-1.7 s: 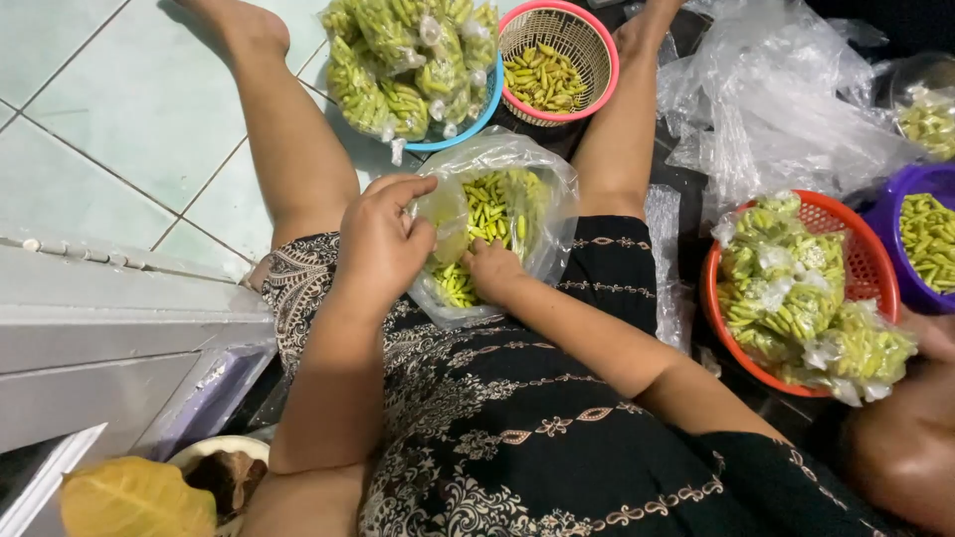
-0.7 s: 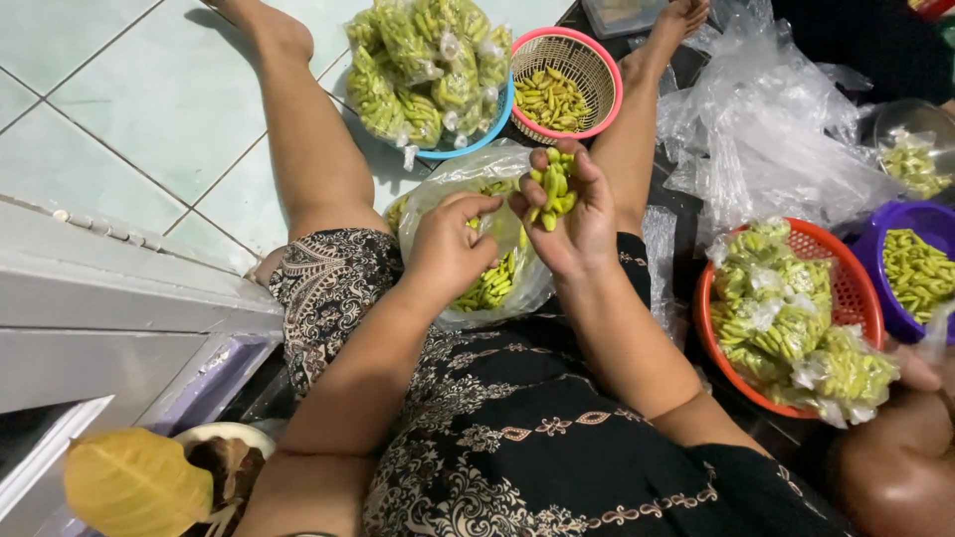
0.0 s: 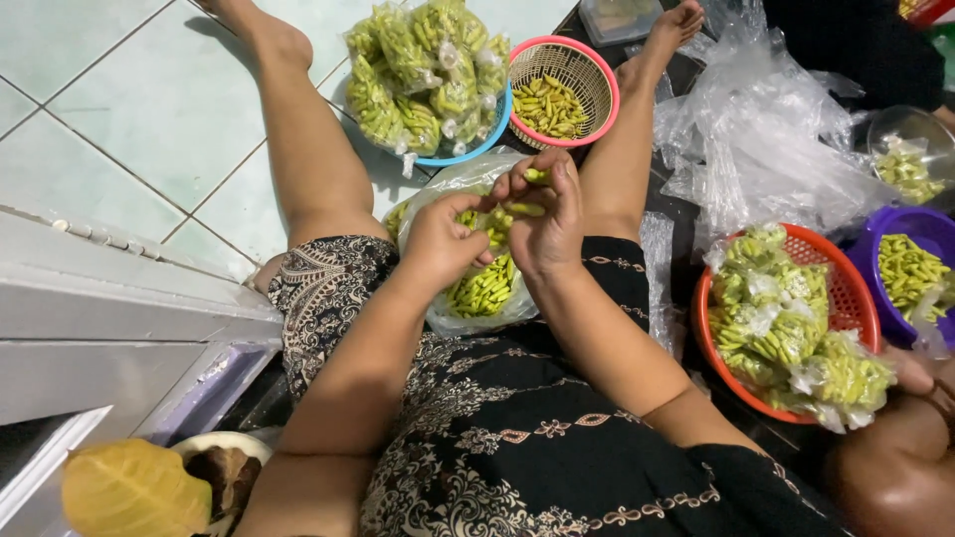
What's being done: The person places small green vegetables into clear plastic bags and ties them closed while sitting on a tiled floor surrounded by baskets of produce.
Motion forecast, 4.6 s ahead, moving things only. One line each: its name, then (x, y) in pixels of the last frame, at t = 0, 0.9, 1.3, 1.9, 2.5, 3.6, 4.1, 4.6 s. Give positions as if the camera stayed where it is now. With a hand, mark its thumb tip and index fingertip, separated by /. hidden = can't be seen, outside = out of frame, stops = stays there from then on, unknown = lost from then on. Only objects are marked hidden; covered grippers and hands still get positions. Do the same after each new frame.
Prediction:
small clear plastic bag of green chilies: (492, 231) (480, 238) (478, 237) (423, 201) (434, 212) (446, 228) (447, 232) (458, 236)
left hand: (479, 238)/(484, 205) (462, 230)/(480, 197) (458, 231)/(479, 199) (378, 206)/(387, 161) (393, 214)/(407, 173) (412, 228)/(430, 191) (411, 232)/(429, 195) (425, 237)/(442, 200)
right hand: (564, 165)/(546, 166) (545, 185)/(535, 149) (494, 210)/(497, 177) (479, 257)/(475, 238) (466, 320)/(446, 277) (469, 301)/(459, 278) (477, 297)/(474, 271) (493, 246)/(491, 249)

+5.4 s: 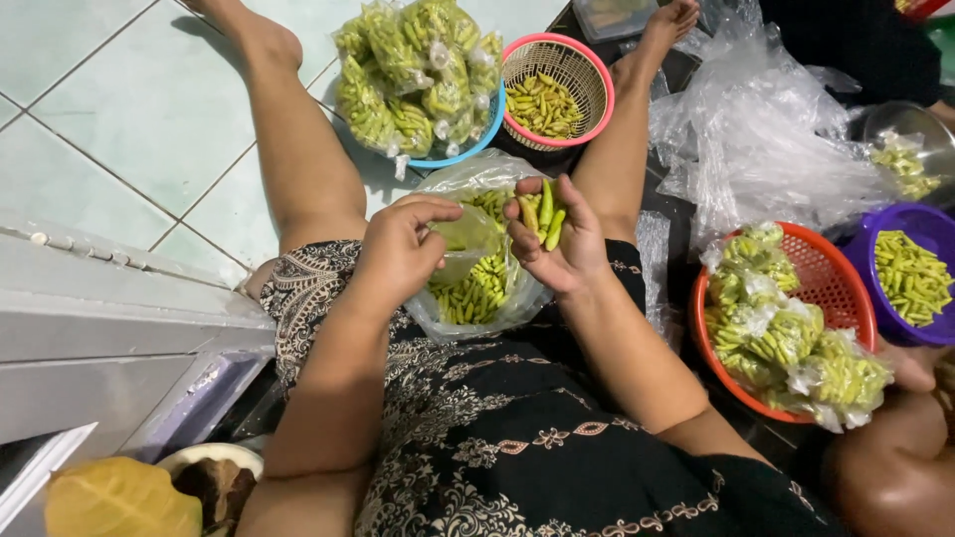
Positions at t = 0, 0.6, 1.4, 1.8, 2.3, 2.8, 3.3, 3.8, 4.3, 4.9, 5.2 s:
small clear plastic bag of green chilies: (467, 242) (470, 241) (471, 237) (459, 233) (475, 241) (479, 235) (470, 304) (486, 249) (519, 274) (488, 241) (508, 201)
handful of green chilies: (542, 216) (506, 199) hidden hidden hidden hidden hidden hidden hidden hidden hidden
left hand: (431, 240)/(461, 218) (441, 243)/(466, 216) (433, 239)/(460, 212) (416, 226)/(449, 200) (410, 178)/(412, 158) (510, 258)/(505, 253) (492, 282)/(505, 286) (499, 266)/(494, 257) (566, 271)/(547, 264) (498, 137)/(495, 148) (471, 122)/(472, 135)
right hand: (570, 180)/(524, 181) (544, 158)/(509, 152) (498, 219)/(487, 192) (495, 232)/(504, 229) (502, 213)/(468, 201) (499, 189)/(460, 189) (499, 273)/(458, 248) (554, 254)/(578, 249) (598, 182)/(602, 177) (497, 192)/(498, 160) (472, 205)/(452, 199)

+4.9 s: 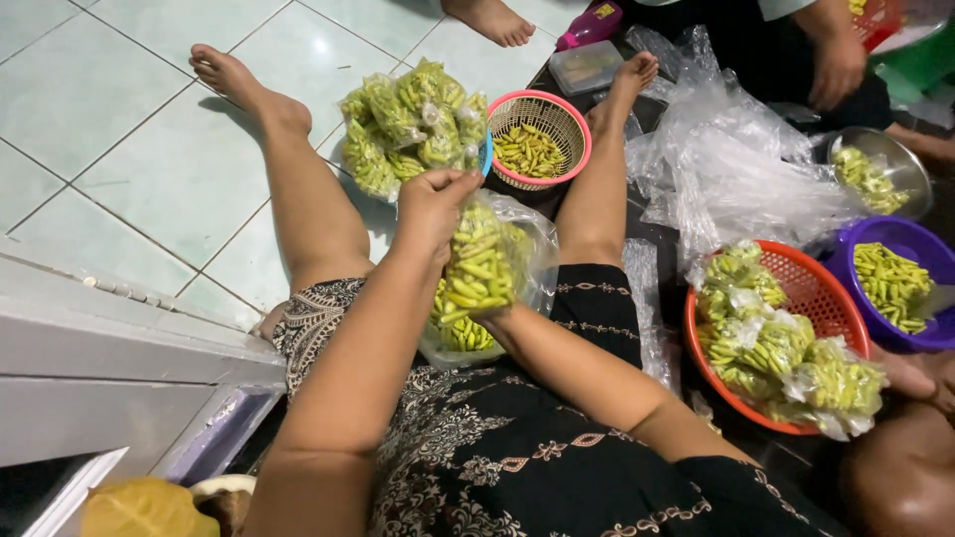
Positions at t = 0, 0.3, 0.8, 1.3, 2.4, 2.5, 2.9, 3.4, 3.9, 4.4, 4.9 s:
small clear plastic bag of green chilies: (477, 265) (496, 229) (488, 220) (527, 292) (545, 320) (550, 322) (559, 322) (536, 317) (520, 310) (495, 303) (493, 280)
left hand: (478, 171)/(477, 181) (455, 161)/(457, 173) (482, 192)/(476, 197) (529, 254)/(519, 251) (558, 325)/(563, 296) (559, 325)/(563, 304) (555, 313)/(552, 299) (537, 282)/(537, 282) (513, 266)/(525, 269) (493, 302)/(492, 289) (503, 289)/(499, 280)
right hand: (483, 221)/(483, 193) (463, 236)/(445, 232) (498, 223)/(498, 245) (539, 242)/(536, 233) (551, 305)/(576, 247) (555, 303)/(581, 258) (564, 300)/(603, 282) (542, 308)/(556, 318) (517, 280)/(515, 265) (497, 291)/(497, 282) (507, 286)/(507, 276)

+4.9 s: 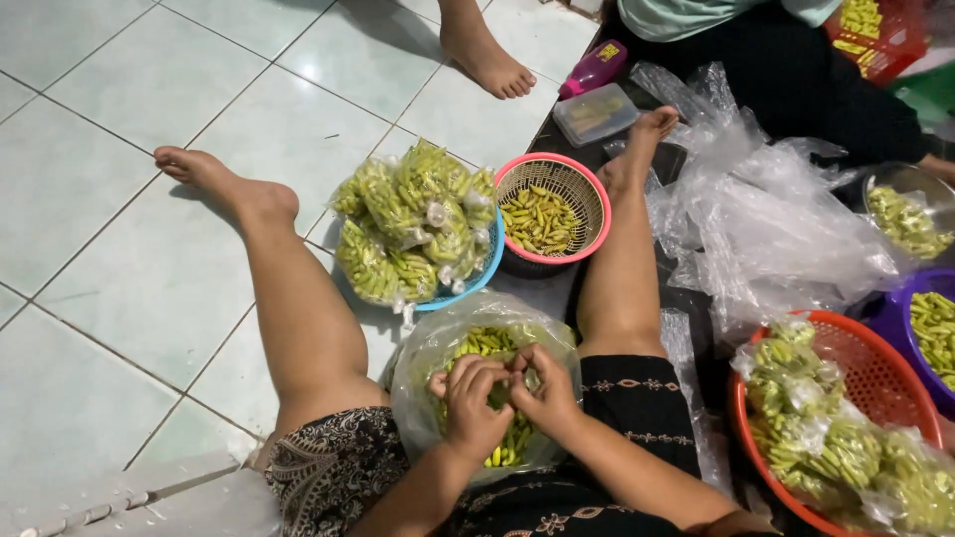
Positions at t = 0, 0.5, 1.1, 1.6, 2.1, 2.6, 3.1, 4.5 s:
small clear plastic bag of green chilies: (503, 391) (505, 376) (353, 210) (358, 245) stops
large clear plastic bag of loose chilies: (485, 385) (485, 385) (485, 385) (485, 385) (485, 385) (482, 383) (483, 363) (481, 372)
left hand: (513, 384)/(508, 378) (452, 419)/(434, 356) (353, 317)/(349, 294) (355, 307)/(351, 283) (351, 314)/(341, 292) (413, 359)/(360, 320) (383, 341)/(372, 334) (388, 368)/(380, 318)
right hand: (516, 380)/(516, 370) (548, 366)/(562, 356) (418, 214)/(418, 205) (445, 269)/(447, 246) (564, 358)/(557, 355) (532, 347)/(594, 289) (588, 305)/(593, 291) (565, 297)/(575, 288)

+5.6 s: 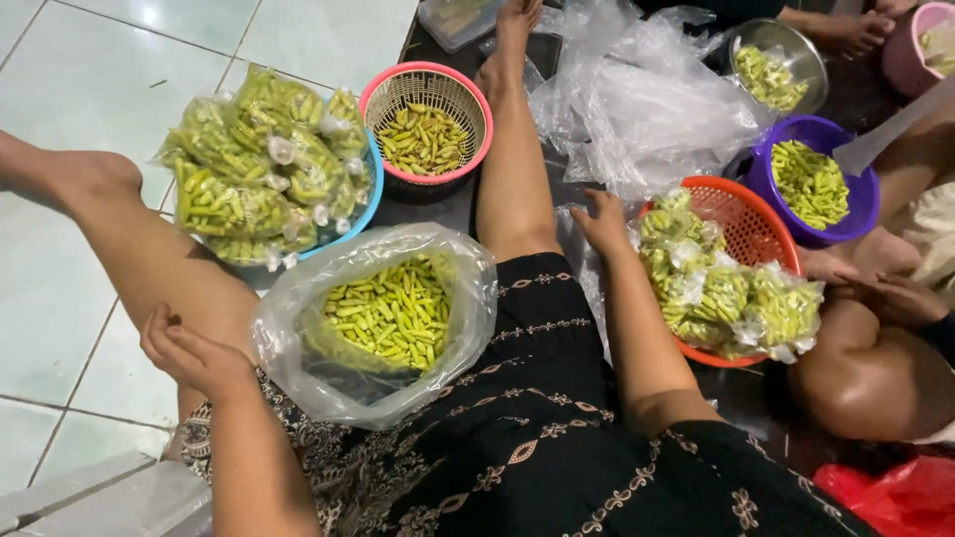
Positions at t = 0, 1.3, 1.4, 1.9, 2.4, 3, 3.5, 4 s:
small flat clear plastic bag: hidden (521, 296) (452, 334) (359, 390) (289, 348) (225, 268) (330, 257) (325, 294)
left hand: (170, 330)/(163, 306) (265, 328)/(268, 300) (381, 408)/(341, 329) (329, 376)/(319, 364) (289, 439)/(276, 463) (341, 369)/(322, 366) (321, 342)/(316, 343) (313, 332)/(282, 364)
right hand: (574, 212)/(585, 190) (544, 314)/(561, 285) (479, 350)/(495, 332) (388, 385)/(387, 378) (391, 380)/(395, 373) (387, 302)/(377, 291) (382, 310)/(373, 299) (372, 333)/(373, 312)

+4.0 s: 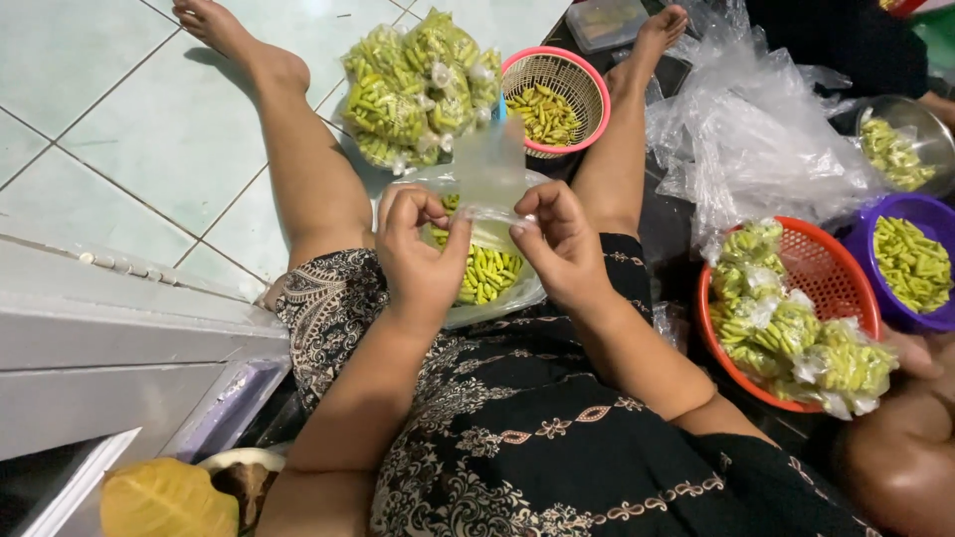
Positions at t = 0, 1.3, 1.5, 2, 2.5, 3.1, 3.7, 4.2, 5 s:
small flat clear plastic bag: (489, 179) (449, 293) (459, 281) (473, 217) (462, 241) (438, 235) (473, 256) (470, 244) (484, 231)
handful of green chilies: hidden hidden hidden hidden hidden hidden (498, 185) (515, 203) (520, 194)
left hand: (465, 209)/(441, 220) (402, 300)/(423, 286) (412, 285)/(431, 272) (450, 239)/(460, 210) (425, 246)/(432, 226) (400, 258)/(407, 227) (440, 277)/(452, 253) (443, 266)/(447, 240) (473, 257)/(467, 234)
right hand: (509, 228)/(516, 210) (469, 276)/(457, 210) (464, 265)/(459, 222) (465, 271)/(461, 249) (469, 280)/(468, 238) (480, 264)/(474, 229) (501, 156)/(498, 167) (537, 165)/(503, 173) (536, 159)/(520, 152)

